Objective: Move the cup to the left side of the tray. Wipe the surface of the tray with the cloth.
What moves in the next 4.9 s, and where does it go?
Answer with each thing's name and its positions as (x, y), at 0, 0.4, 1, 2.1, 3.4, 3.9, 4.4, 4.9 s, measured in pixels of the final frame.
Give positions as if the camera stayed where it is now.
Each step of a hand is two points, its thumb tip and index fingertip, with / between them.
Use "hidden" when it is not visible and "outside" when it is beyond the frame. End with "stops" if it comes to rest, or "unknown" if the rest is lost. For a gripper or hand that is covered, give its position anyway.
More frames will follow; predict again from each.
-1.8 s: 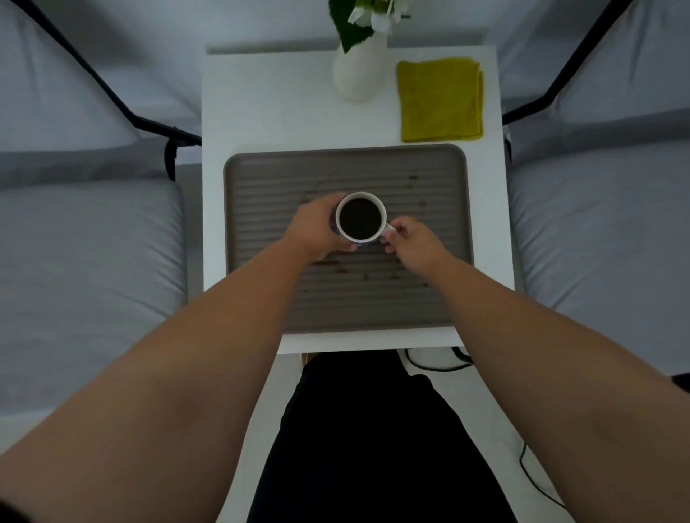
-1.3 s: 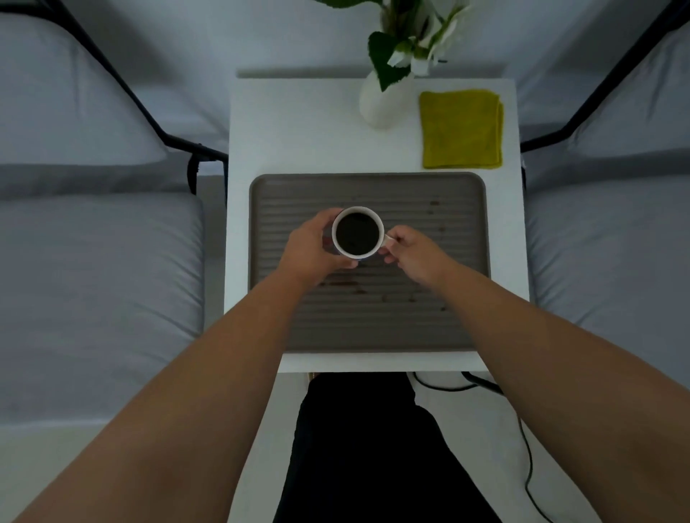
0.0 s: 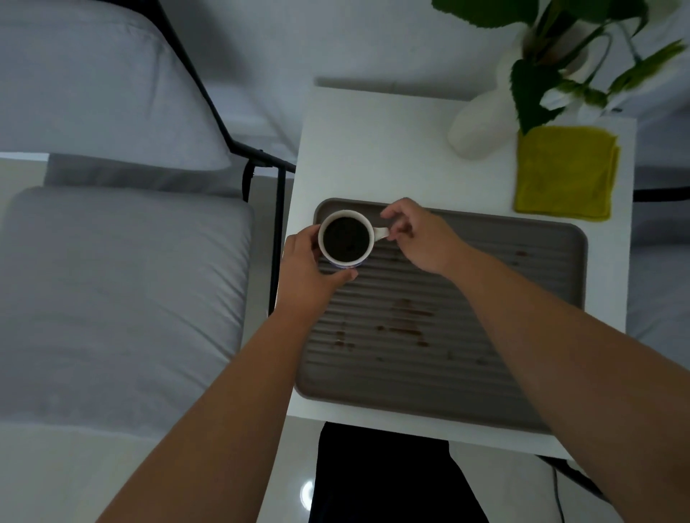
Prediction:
yellow cloth: (566, 173) (566, 173) (585, 171) (431, 256) (463, 247) (510, 265) (556, 278) (542, 266)
left hand: (358, 274)/(326, 227) (349, 303)/(300, 277) (300, 307)/(299, 286) (301, 308)/(301, 285) stops
right hand: (398, 235)/(383, 218) (594, 207)/(612, 196) (609, 177)/(610, 163) (389, 286)/(386, 262) (422, 264)/(422, 237) (478, 272)/(477, 264) (537, 276)/(547, 262) (541, 253)/(541, 243)

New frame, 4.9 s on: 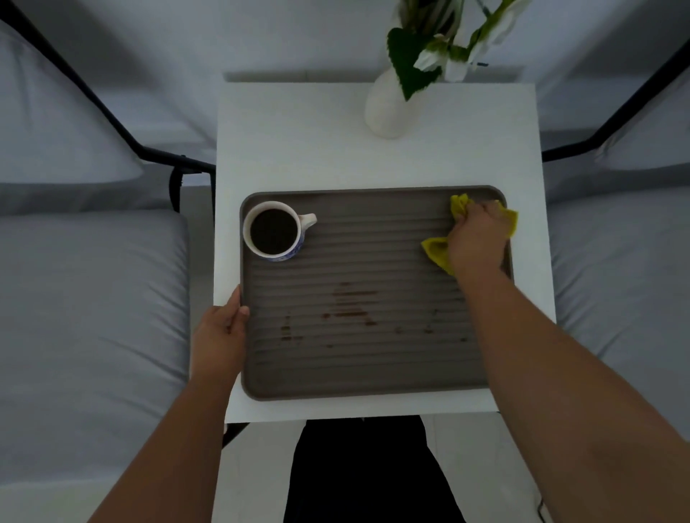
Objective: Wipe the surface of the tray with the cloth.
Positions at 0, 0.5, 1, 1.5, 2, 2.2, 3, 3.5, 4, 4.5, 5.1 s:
yellow cloth: (469, 231) (414, 229) (354, 237) (342, 251) (340, 286) (304, 323) (342, 335) (312, 330) (379, 330) (389, 318) (389, 336)
right hand: (467, 218)/(467, 210) (400, 236)/(399, 221) (338, 246)/(326, 221) (335, 275)/(318, 253) (333, 307)/(314, 280) (299, 349)/(278, 329) (342, 353)/(317, 337) (300, 356)/(284, 334) (364, 347)/(356, 320) (387, 352)/(373, 318) (369, 363)/(370, 325)

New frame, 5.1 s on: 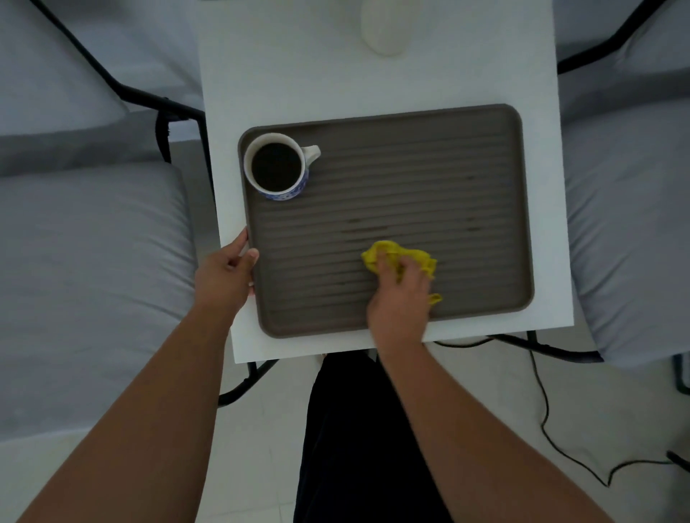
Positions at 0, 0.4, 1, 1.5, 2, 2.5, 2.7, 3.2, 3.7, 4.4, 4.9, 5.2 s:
yellow cloth: (402, 269) (418, 276) (328, 281) (431, 241) (337, 244) (491, 229) (416, 238) (497, 216) (337, 231) (463, 206) (486, 185) (455, 194)
right hand: (383, 296)/(382, 260) (411, 303)/(401, 272) (312, 307)/(301, 292) (424, 283)/(415, 243) (324, 268)/(312, 257) (475, 249)/(471, 221) (397, 261)/(391, 237) (475, 242)/(489, 200) (321, 248)/(312, 233) (448, 217)/(450, 188) (464, 218)/(472, 169) (441, 207)/(440, 173)

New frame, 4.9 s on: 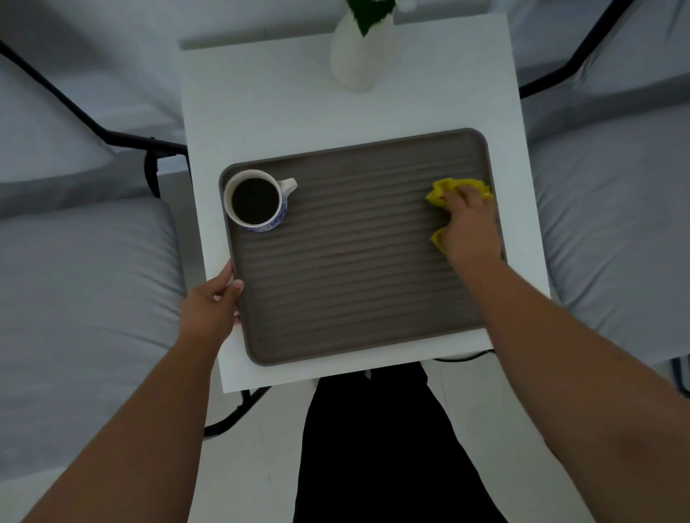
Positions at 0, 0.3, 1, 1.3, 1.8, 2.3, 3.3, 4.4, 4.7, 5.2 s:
yellow cloth: (459, 207) (429, 217) (433, 236) (316, 266) (415, 266) (284, 283) (339, 219) (470, 182) (363, 234) (319, 330)
right hand: (440, 239)/(445, 192) (417, 230)/(414, 197) (413, 264)/(413, 226) (299, 302)/(292, 278) (418, 292)/(395, 271) (274, 309)/(262, 294) (331, 234)/(320, 207) (449, 208)/(467, 166) (339, 256)/(345, 218) (318, 359)/(293, 342)

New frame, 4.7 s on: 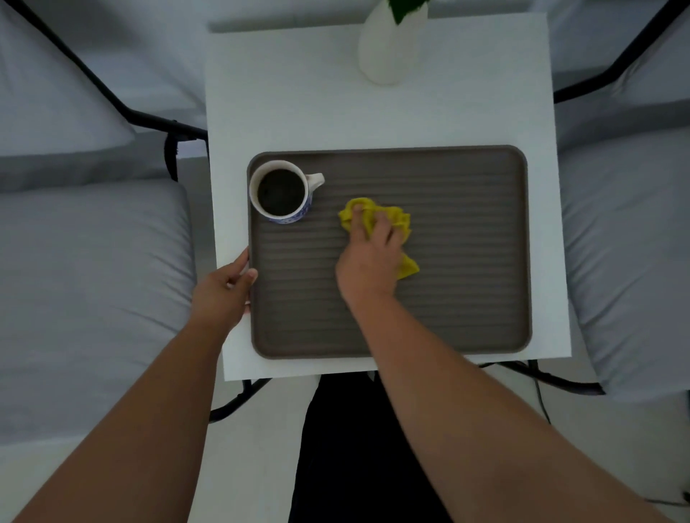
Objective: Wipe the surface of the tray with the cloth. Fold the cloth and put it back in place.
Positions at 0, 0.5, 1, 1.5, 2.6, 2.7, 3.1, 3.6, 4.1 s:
yellow cloth: (378, 231) (325, 325) (299, 270) (313, 328) (489, 288) (491, 284) (495, 253) (500, 210) (558, 40)
left hand: (256, 269)/(255, 245) (254, 269)/(250, 245) (253, 268)/(252, 248) (252, 268)/(251, 247) (348, 291)/(336, 265) (394, 281)/(405, 282) (454, 249)/(458, 239) (495, 178)/(452, 166) (514, 54)/(520, 33)
right hand: (352, 252)/(361, 213) (322, 354)/(298, 335) (286, 290)/(268, 259) (311, 353)/(289, 341) (527, 249)/(482, 241) (525, 247)/(478, 243) (525, 228)/(515, 218) (536, 191)/(549, 160) (600, 18)/outside

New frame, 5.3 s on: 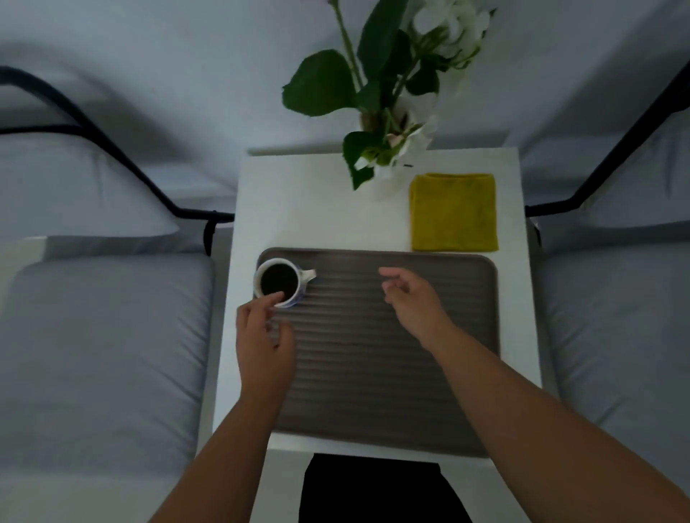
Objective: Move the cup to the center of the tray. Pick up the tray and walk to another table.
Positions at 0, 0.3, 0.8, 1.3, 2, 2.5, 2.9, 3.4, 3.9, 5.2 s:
white and blue coffee cup: (279, 283) (279, 283) (281, 283) (316, 306) (381, 343) (379, 341) (379, 341) (379, 342) (366, 353) hidden
gray ribbed tray: (375, 347) (375, 347) (375, 347) (375, 347) (375, 347) (375, 347) (375, 347) (366, 342) (355, 359) hidden
left hand: (281, 323)/(281, 294) (279, 321)/(252, 286) (285, 309)/(259, 275) (316, 334)/(296, 294) (373, 375)/(357, 328) (335, 357)/(321, 317) (249, 342)/(241, 328) (249, 330)/(248, 320) (207, 346)/(207, 336) unknown
right hand: (387, 284)/(378, 272) (330, 276)/(323, 265) (305, 272)/(301, 277) (357, 309)/(340, 306) (421, 362)/(404, 349) (445, 343)/(427, 337) (506, 355)/(498, 346) (510, 348)/(498, 348) (520, 351)/(509, 351) unknown

